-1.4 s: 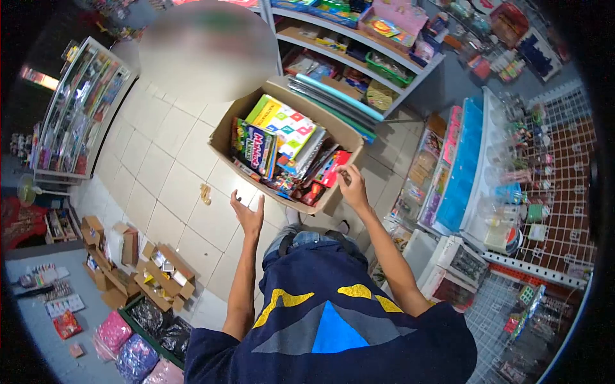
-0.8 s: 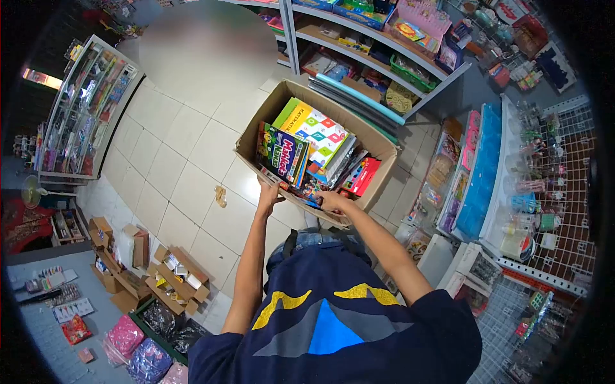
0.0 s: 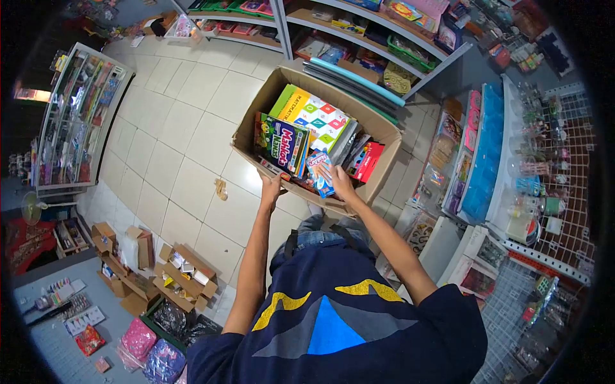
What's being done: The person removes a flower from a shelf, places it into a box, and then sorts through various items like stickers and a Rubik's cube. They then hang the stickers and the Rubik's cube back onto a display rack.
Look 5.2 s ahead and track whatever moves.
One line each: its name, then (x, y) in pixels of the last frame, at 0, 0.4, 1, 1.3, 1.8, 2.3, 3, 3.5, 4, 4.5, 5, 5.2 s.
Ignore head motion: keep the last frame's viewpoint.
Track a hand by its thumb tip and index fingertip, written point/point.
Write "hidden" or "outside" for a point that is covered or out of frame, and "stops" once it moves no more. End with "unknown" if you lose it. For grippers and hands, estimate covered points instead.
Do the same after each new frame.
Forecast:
small blue and white packet: (321, 174) (354, 183) (428, 240) (455, 281) (454, 343) (456, 338) (449, 332) hidden hidden hidden hidden hidden
left hand: (281, 176)/(266, 165) (280, 176)/(265, 165) (301, 160)/(282, 150) (384, 167)/(376, 151) (399, 190)/(397, 168) (402, 193)/(405, 182) (399, 191)/(401, 182) (403, 190)/(405, 176) (355, 226)/(351, 214) (280, 182)/(252, 181) (273, 169)/(255, 161) (272, 168)/(254, 161)
right hand: (331, 166)/(330, 171) (356, 182)/(360, 169) (422, 241)/(425, 234) (449, 283)/(451, 279) (452, 347)/(454, 339) (452, 342)/(451, 342) (442, 327)/(440, 328) (472, 324)/(474, 326) (425, 228)/(424, 223) (372, 188)/(371, 186) (358, 178)/(357, 173) (360, 158)/(357, 153)

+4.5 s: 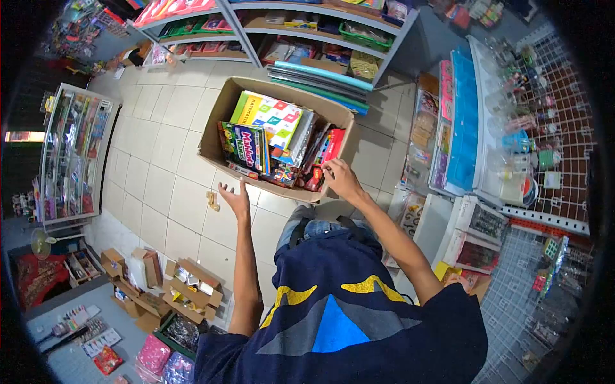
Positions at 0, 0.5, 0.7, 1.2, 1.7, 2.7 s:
long flat plastic-wrapped stationery pack: (318, 149) (318, 149) (318, 149) (315, 148) (316, 137) (422, 222)
left hand: (242, 180)/(220, 184) (236, 170)/(220, 165) (234, 169)/(219, 165) (237, 167)/(225, 166) (236, 170)/(223, 165) (237, 167)/(232, 159)
right hand: (325, 170)/(325, 169) (313, 164)/(312, 159) (319, 145)/(316, 142) (314, 145)/(318, 137) (317, 130)/(320, 124) (444, 213)/(458, 208)

